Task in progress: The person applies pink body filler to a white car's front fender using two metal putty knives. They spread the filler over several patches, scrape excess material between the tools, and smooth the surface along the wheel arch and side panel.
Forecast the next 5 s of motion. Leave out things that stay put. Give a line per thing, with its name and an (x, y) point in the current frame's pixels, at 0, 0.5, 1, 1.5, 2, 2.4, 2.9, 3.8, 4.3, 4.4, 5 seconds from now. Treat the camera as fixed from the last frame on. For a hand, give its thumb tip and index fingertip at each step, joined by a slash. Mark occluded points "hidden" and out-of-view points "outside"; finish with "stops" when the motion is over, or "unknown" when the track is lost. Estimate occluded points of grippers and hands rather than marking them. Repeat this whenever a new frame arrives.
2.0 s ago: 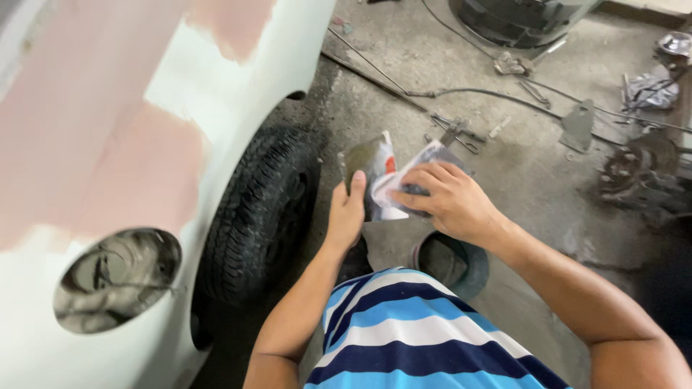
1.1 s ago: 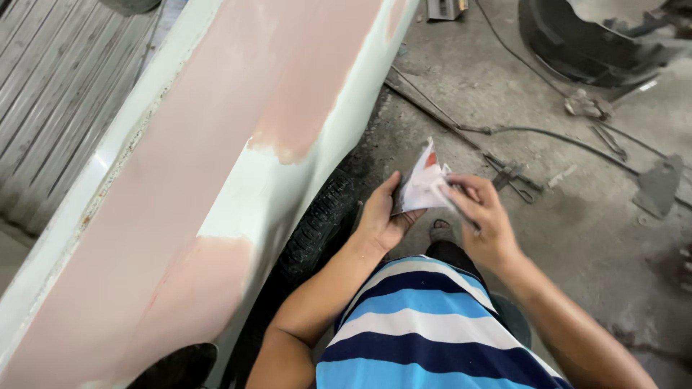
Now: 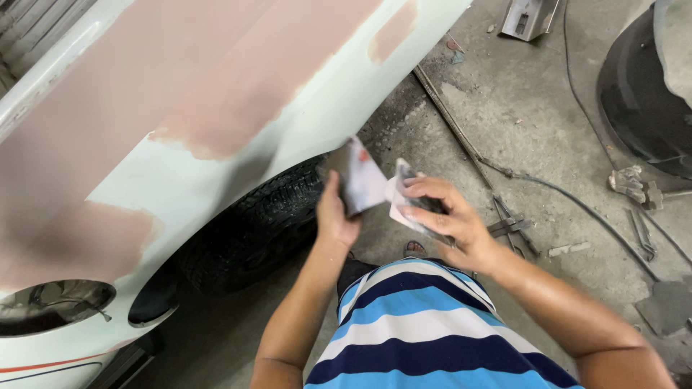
metal putty knife: (356, 177) (370, 169) (378, 181) (354, 183) (374, 179) (338, 166) (360, 167) (350, 157) (380, 168) (361, 168) (380, 175)
metal putty knife with dark grip: (417, 201) (456, 148) (434, 153) (401, 209) (435, 153) (419, 198) (452, 147) (428, 197) (453, 159) (445, 152) (417, 172)
left hand: (333, 176)/(349, 169) (346, 167)/(357, 160) (370, 180)/(378, 193) (338, 180)/(355, 175) (365, 178)/(382, 184) (315, 170)/(325, 166) (332, 169)/(347, 161) (327, 162)/(340, 152) (352, 169)/(370, 164) (337, 171)/(353, 163) (371, 179)/(390, 190)
right hand: (422, 229)/(403, 214) (453, 182)/(419, 168) (446, 194)/(402, 179) (408, 236)/(389, 223) (451, 185)/(410, 169) (436, 229)/(399, 216) (458, 178)/(417, 165) (447, 224)/(404, 218) (471, 180)/(423, 173) (461, 185)/(418, 171) (436, 195)/(397, 194)

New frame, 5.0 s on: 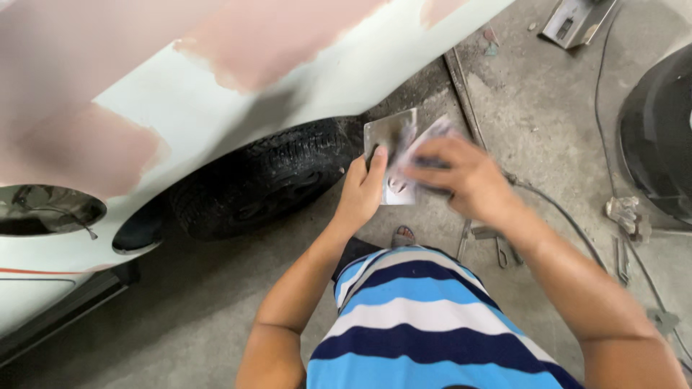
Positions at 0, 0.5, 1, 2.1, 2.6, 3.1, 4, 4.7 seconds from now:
metal putty knife: (390, 155) (377, 169) (364, 150) (377, 161) (373, 152) (377, 156) (383, 157) (378, 155)
metal putty knife with dark grip: (430, 157) (412, 198) (435, 155) (412, 173) (449, 152) (415, 186) (423, 156) (436, 165)
left hand: (380, 156)/(395, 172) (364, 156)/(386, 151) (347, 148)/(362, 140) (363, 156)/(385, 149) (355, 147)/(370, 140) (370, 151)/(385, 160) (376, 157)/(391, 171) (354, 150)/(376, 147)
right hand: (442, 185)/(406, 173) (403, 218)/(401, 206) (439, 192)/(406, 172) (408, 200)/(389, 184) (448, 191)/(407, 169) (426, 212)/(390, 202) (435, 186)/(400, 173) (445, 186)/(414, 165)

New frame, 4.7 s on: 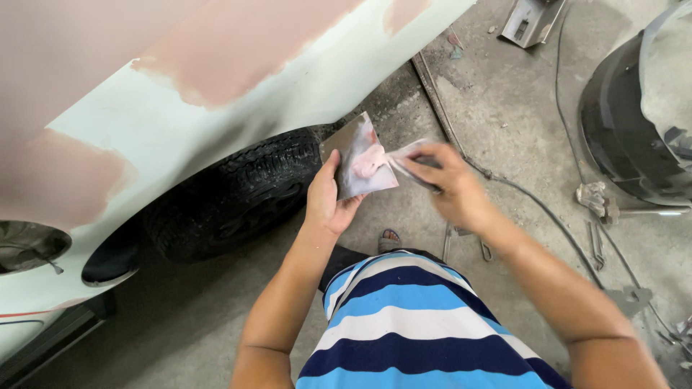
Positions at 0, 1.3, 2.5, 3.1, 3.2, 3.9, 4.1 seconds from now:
metal putty knife: (359, 157) (363, 163) (325, 142) (352, 153) (350, 153) (334, 158) (327, 160)
metal putty knife with dark grip: (415, 163) (394, 193) (400, 184) (442, 131) (420, 151) (393, 191) (386, 183)
left hand: (335, 154)/(356, 149) (347, 153)/(370, 147) (302, 145)/(317, 139) (327, 153)/(342, 145) (331, 153)/(345, 143) (313, 152)/(323, 153) (305, 163)/(320, 158)
right hand: (426, 183)/(393, 165) (392, 210)/(377, 201) (416, 224)/(377, 205) (439, 164)/(412, 148) (428, 186)/(392, 165) (403, 215)/(365, 209) (402, 215)/(370, 200)

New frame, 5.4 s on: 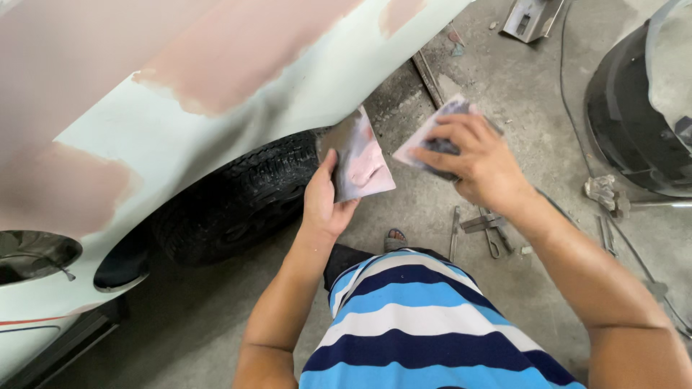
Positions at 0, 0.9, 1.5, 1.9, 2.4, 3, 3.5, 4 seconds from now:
metal putty knife: (356, 157) (349, 154) (350, 160) (347, 160) (317, 150) (365, 171) (342, 162) (351, 160)
metal putty knife with dark grip: (443, 139) (402, 194) (430, 147) (409, 158) (397, 193) (419, 131) (393, 186) (427, 144)
left hand: (332, 150)/(349, 146) (328, 151)/(351, 155) (324, 160)/(341, 153) (332, 163)/(349, 156) (300, 152)/(319, 145) (350, 164)/(365, 167) (320, 160)/(335, 151) (325, 160)/(337, 155)
right hand: (447, 173)/(409, 153) (426, 219)/(380, 216) (446, 172)/(408, 158) (427, 194)/(378, 181) (401, 223)/(372, 217) (433, 161)/(399, 147) (405, 214)/(381, 207) (416, 174)/(394, 163)

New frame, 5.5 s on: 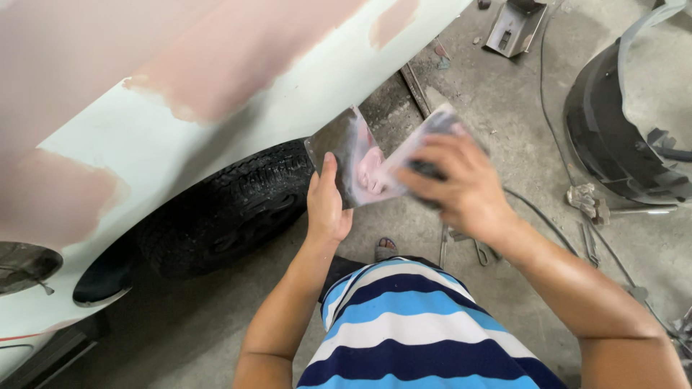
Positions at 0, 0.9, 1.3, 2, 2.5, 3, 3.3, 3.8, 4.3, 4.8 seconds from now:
metal putty knife: (350, 159) (341, 162) (361, 164) (357, 168) (336, 154) (351, 162) (322, 164) (346, 162) (348, 171) (316, 161)
metal putty knife with dark grip: (430, 155) (394, 193) (435, 140) (399, 201) (412, 161) (383, 181) (388, 192) (431, 138) (408, 136) (386, 191)
left hand: (327, 156)/(340, 149) (321, 161)/(338, 160) (340, 161)/(360, 162) (336, 162)/(357, 156) (322, 158)/(335, 150) (342, 163)/(358, 174) (300, 163)/(316, 156) (321, 163)/(336, 155) (333, 167)/(350, 162) (294, 165)/(309, 160)
right hand: (425, 192)/(398, 173) (405, 217)/(376, 205) (456, 169)/(420, 150) (394, 206)/(386, 196) (427, 196)/(381, 181) (396, 204)/(365, 198) (399, 215)/(373, 208) (430, 170)/(401, 157) (416, 171)/(373, 163) (403, 214)/(370, 209)

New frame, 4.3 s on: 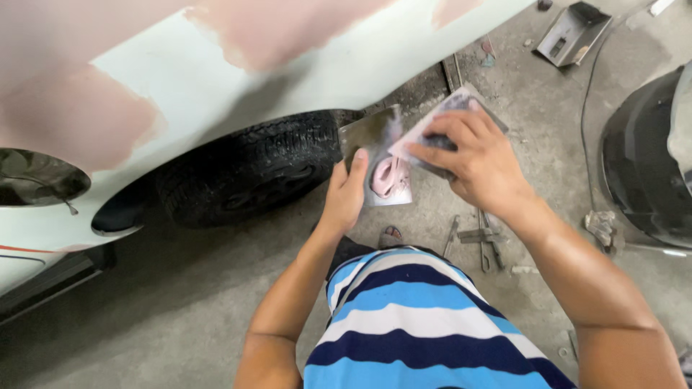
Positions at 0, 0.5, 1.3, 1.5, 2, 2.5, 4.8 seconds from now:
metal putty knife: (374, 157) (341, 141) (360, 157) (367, 170) (312, 151) (325, 160) (224, 200)
metal putty knife with dark grip: (446, 132) (411, 184) (427, 139) (420, 130) (392, 178) (404, 159) (322, 10)
left hand: (360, 150)/(377, 149) (319, 141)/(334, 139) (342, 155)/(357, 145) (361, 161)/(371, 175) (291, 156)/(304, 143) (297, 163)/(317, 151) (203, 216)/(203, 194)
right hand: (445, 169)/(404, 152) (422, 210)/(393, 197) (422, 178)/(386, 162) (428, 162)/(388, 151) (410, 205)/(375, 198) (432, 171)/(396, 157) (341, 14)/(335, 13)

